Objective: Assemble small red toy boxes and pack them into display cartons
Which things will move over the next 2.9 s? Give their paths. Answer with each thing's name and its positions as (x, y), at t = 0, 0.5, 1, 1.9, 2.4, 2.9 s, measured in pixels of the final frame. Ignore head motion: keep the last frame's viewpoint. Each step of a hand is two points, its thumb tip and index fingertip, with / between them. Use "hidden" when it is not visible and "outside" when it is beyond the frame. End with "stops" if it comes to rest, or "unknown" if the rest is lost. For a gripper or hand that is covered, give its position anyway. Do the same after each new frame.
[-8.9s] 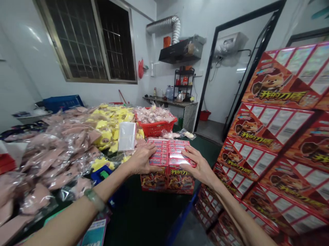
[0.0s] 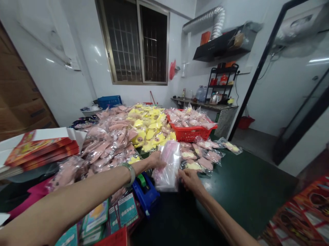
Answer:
bundle of clear plastic bags: (168, 166) (171, 168) (175, 171) (195, 177) (196, 180) (196, 162)
right hand: (178, 167)/(183, 177) (178, 156)/(182, 163) (195, 152)/(196, 162) (218, 138)/(214, 147) (219, 138)/(214, 144) unknown

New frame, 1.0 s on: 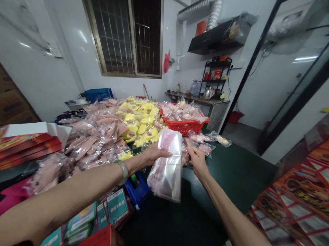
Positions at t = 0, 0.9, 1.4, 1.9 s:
bundle of clear plastic bags: (167, 165) (186, 170) (187, 173) (186, 155)
left hand: (174, 156)/(170, 150) (188, 163)/(191, 160) (189, 169)/(189, 157) (186, 162)/(186, 147)
right hand: (187, 146)/(188, 156) (209, 132)/(205, 141) (210, 131)/(205, 137) unknown

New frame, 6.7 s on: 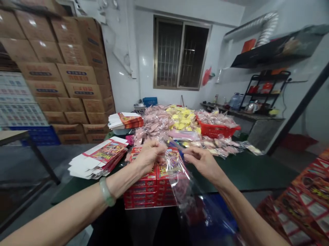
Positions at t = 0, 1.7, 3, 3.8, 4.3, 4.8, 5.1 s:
single clear plastic bag: (188, 188) (154, 171) (147, 159) (145, 160) (142, 159) (144, 165) (143, 163)
left hand: (169, 148)/(160, 150) (136, 161)/(139, 153) (137, 142)/(136, 146) (139, 144)/(138, 146) (137, 145)/(140, 148) (139, 152)/(141, 157) (139, 149)/(142, 152)

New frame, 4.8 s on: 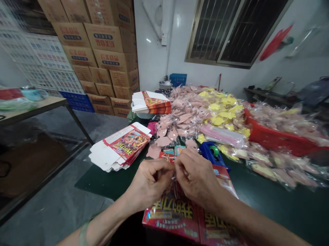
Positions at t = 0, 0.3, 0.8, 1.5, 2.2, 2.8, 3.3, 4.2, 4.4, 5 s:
single clear plastic bag: (182, 204) (182, 204) (184, 201) (180, 203) (181, 206) (183, 214) (186, 209) (187, 203) (186, 203) (184, 201)
left hand: (173, 172)/(176, 181) (174, 169)/(177, 172) (173, 171)/(175, 174) (168, 180)/(172, 190) (173, 172)/(175, 181) (171, 183)/(173, 197) (174, 186)/(178, 196) (168, 170)/(166, 168) (172, 169)/(165, 154) (177, 164)/(176, 171)
right hand: (180, 162)/(178, 172) (180, 163)/(177, 167) (184, 156)/(181, 162) (186, 176)/(179, 179) (182, 175)/(176, 177) (178, 177)/(178, 185) (178, 180)/(175, 181) (182, 166)/(184, 173) (184, 163)/(186, 167) (191, 165)/(192, 167)

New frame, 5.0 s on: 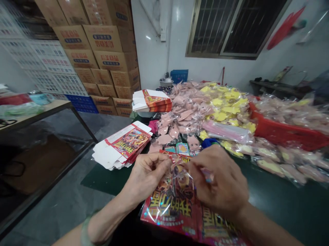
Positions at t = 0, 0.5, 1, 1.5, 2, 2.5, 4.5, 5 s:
single clear plastic bag: (181, 198) (183, 210) (185, 206) (182, 201) (182, 211) (181, 203) outside outside
left hand: (174, 161)/(174, 169) (175, 171)/(180, 172) (181, 179)/(183, 178) (174, 163)/(176, 171) (175, 175)/(172, 188) (172, 173)/(180, 174) (182, 168)/(179, 155) (221, 174)/(225, 149)
right hand: (188, 163)/(188, 165) (181, 167)/(178, 172) (186, 162)/(184, 169) (183, 164)/(180, 164) (179, 167)/(175, 172) (183, 161)/(180, 168) unknown

